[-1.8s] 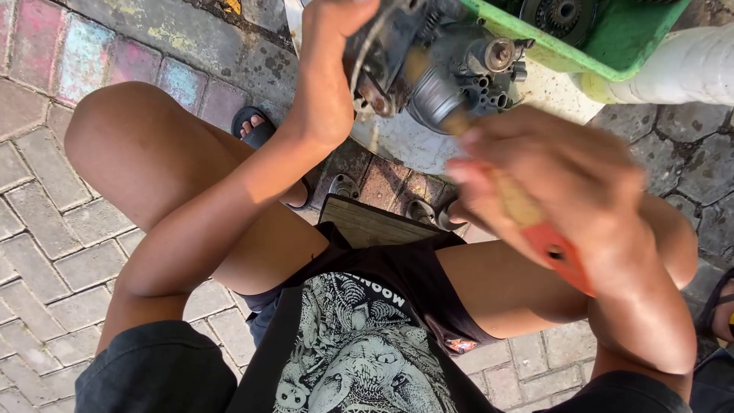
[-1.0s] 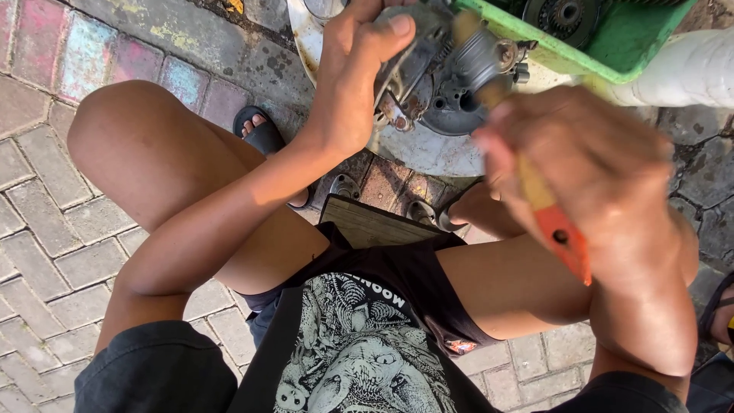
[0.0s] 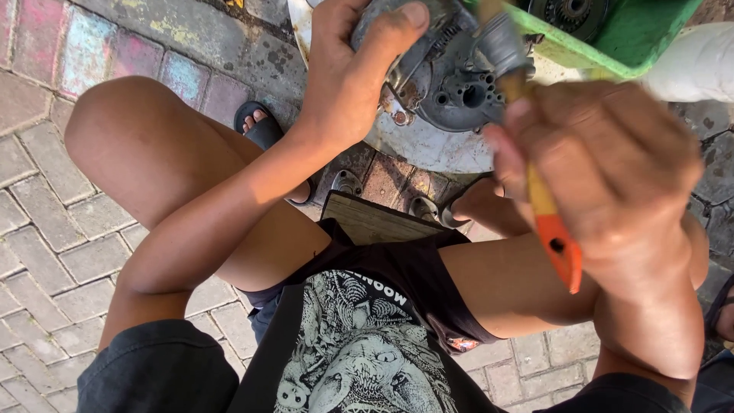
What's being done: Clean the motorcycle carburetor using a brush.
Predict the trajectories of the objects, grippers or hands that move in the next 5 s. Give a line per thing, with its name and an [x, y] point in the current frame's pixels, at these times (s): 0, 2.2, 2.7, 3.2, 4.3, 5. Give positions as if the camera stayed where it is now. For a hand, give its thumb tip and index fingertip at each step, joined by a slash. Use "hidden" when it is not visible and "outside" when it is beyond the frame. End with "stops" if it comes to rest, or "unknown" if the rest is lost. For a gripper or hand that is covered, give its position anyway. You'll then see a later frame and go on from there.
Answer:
wooden paintbrush with orange handle tip: [530, 149] [519, 154] [492, 191] [500, 186] [543, 159] [525, 146]
grey metal carburetor float bowl: [401, 48] hidden hidden [398, 48] [423, 51] [426, 68]
right hand: [473, 141]/[499, 147] [465, 145]/[497, 138] [458, 171]/[479, 169] [464, 180]/[475, 176] [498, 144]/[520, 127] [469, 161]/[498, 147]

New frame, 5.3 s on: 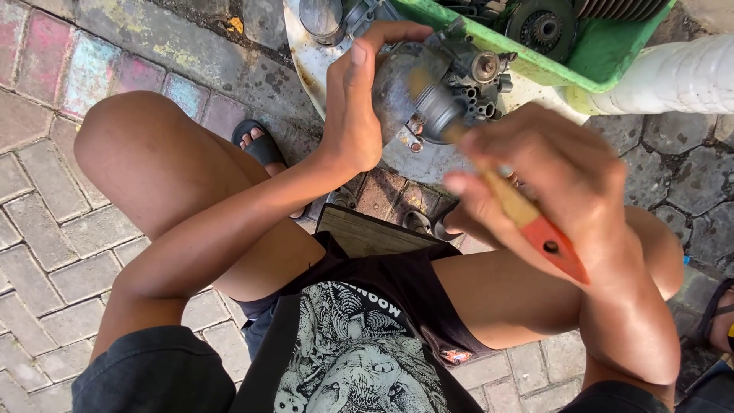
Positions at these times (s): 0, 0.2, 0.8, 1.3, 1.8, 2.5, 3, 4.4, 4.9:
wooden paintbrush with orange handle tip: [490, 174] [505, 173] [484, 181] [506, 157] [509, 129] [492, 157] [461, 179] [487, 176] [498, 164]
grey metal carburetor float bowl: [407, 89] [402, 91] [405, 103] [394, 89] [410, 78] [409, 70] [400, 61] [354, 59] [357, 53]
left hand: [355, 52]/[428, 41] [343, 53]/[420, 37] [352, 77]/[413, 53] [350, 30]/[406, 52] [377, 30]/[431, 46] [389, 18]/[433, 45] [385, 16]/[411, 13] outside outside
right hand: [447, 188]/[468, 168] [454, 173]/[474, 159] [440, 180]/[459, 168] [449, 171]/[463, 154] [467, 146]/[469, 91] [451, 171]/[455, 130] [430, 166]/[431, 150] [458, 159]/[456, 155] [447, 157]/[444, 151]

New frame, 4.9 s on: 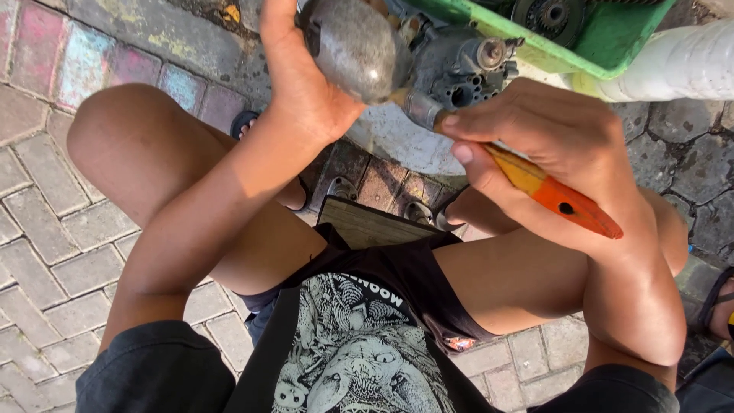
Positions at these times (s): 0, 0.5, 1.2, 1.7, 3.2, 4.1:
wooden paintbrush with orange handle tip: [500, 161] [492, 153] [511, 161] [508, 158] [501, 170] [501, 188]
grey metal carburetor float bowl: [356, 48] [361, 64] [389, 86] [399, 105] [391, 119] [391, 105]
left hand: outside outside/[362, 37] [383, 18]/[393, 43] [423, 47]/[412, 100] [411, 56]/[392, 114] [369, 74]/[390, 108]
right hand: [448, 154]/[445, 147] [450, 157]/[447, 153] [467, 159]/[462, 157] [467, 155]/[458, 142] [459, 160]/[458, 146] [453, 199]/[450, 164]

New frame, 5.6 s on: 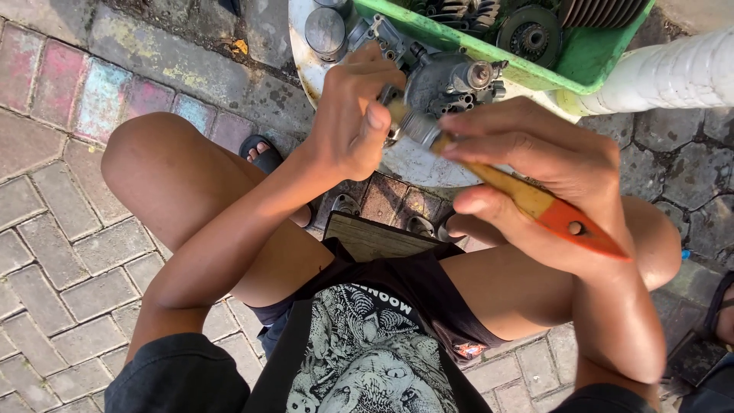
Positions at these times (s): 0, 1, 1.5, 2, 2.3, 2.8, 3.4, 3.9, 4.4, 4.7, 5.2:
wooden paintbrush with orange handle tip: [500, 181] [514, 195] [525, 200] [537, 188] [523, 173] [532, 165] [531, 172] [528, 172] [518, 161] [523, 148] [511, 169]
grey metal carburetor float bowl: [389, 115] [396, 134] [400, 140] [402, 134] [404, 134] [406, 132] [402, 127] [401, 131] [403, 127] [397, 133] [386, 126]
left hand: [378, 112]/[386, 120] [424, 210]/[396, 137] [444, 193]/[400, 124] [445, 165]/[399, 123] [448, 167]/[399, 121] [450, 160]/[403, 121] [446, 156]/[400, 123] [447, 156]/[406, 120] [448, 159]/[400, 117] [449, 165]/[397, 123] [422, 171]/[390, 133]
right hand: [459, 200]/[451, 151] [464, 179]/[464, 162] [469, 173]/[463, 163] [469, 158]/[467, 151] [478, 142]/[475, 136] [478, 140]/[477, 132] [468, 151]/[467, 139] [473, 145]/[468, 133] [469, 143]/[462, 130] [470, 131]/[465, 123] [464, 163]/[456, 142]

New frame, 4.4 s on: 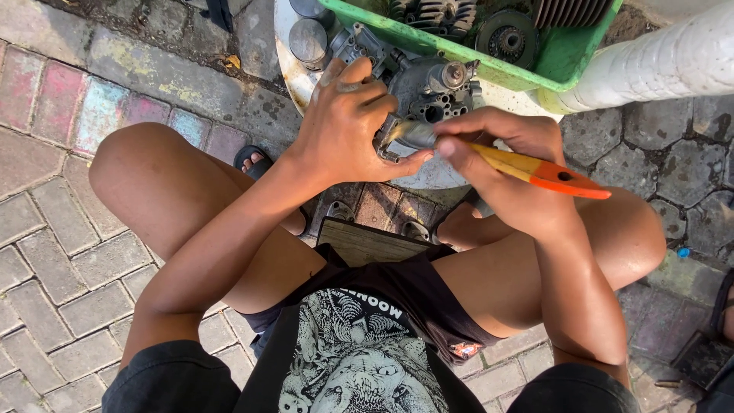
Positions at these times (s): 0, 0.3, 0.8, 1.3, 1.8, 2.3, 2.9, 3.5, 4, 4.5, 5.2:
wooden paintbrush with orange handle tip: [493, 158] [497, 145] [485, 165] [491, 180] [488, 168] [455, 179] [452, 168] [427, 168] [440, 160] [454, 149] [462, 142]
grey metal carburetor float bowl: [385, 133] [379, 139] [366, 132] [364, 123] [356, 124] [366, 139] [381, 124] [389, 97] [393, 108] stops
left hand: [430, 161]/[382, 124] [430, 167]/[378, 129] [400, 172]/[371, 139] [362, 102]/[348, 110] [310, 28]/[351, 106] [340, 41]/[382, 87] [359, 56]/[366, 45] [358, 57]/[369, 47] [387, 68]/[410, 69] [391, 72]/[405, 88] [398, 68]/[380, 102]
right hand: [446, 144]/[439, 132] [446, 132]/[441, 125] [440, 162]/[432, 143] [430, 169]/[423, 151] [436, 152]/[427, 141] [412, 170]/[407, 154] [407, 147]/[403, 140] [396, 148]/[392, 132] [407, 131]/[407, 124] [415, 118]/[414, 118] [417, 115]/[430, 135]

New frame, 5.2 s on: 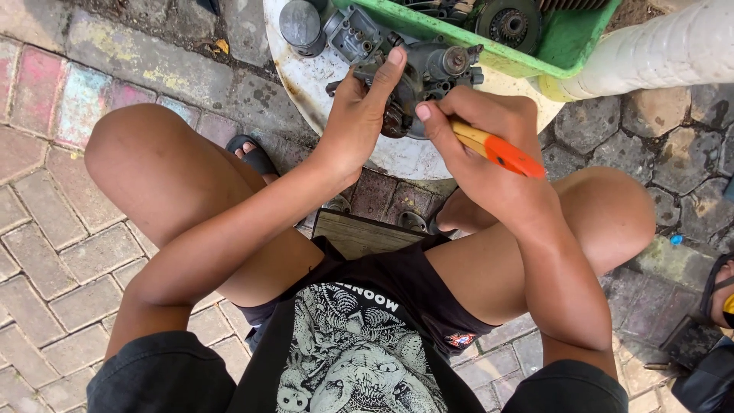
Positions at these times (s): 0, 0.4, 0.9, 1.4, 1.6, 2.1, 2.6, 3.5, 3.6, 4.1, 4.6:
wooden paintbrush with orange handle tip: [468, 135] [459, 133] [472, 138] [479, 134] [477, 138] [471, 143] [472, 143] [471, 148] [480, 146] [480, 149] [490, 151]
left hand: [401, 55]/[380, 91] [394, 55]/[403, 76] [401, 56]/[385, 97] [404, 66]/[392, 103] [402, 65]/[413, 89] [400, 63]/[400, 96] [401, 64]/[374, 101] [386, 52]/[402, 48] [384, 49]/[369, 80] [379, 49]/[372, 53] [382, 49]/[375, 52]
right hand: [421, 106]/[435, 127] [411, 111]/[432, 130] [419, 110]/[422, 120] [427, 101]/[435, 128] [430, 105]/[438, 128] [426, 111]/[454, 145] [424, 115]/[441, 137] [426, 124]/[439, 141] [427, 122]/[434, 123] [431, 126]/[435, 125] [439, 117]/[448, 128]

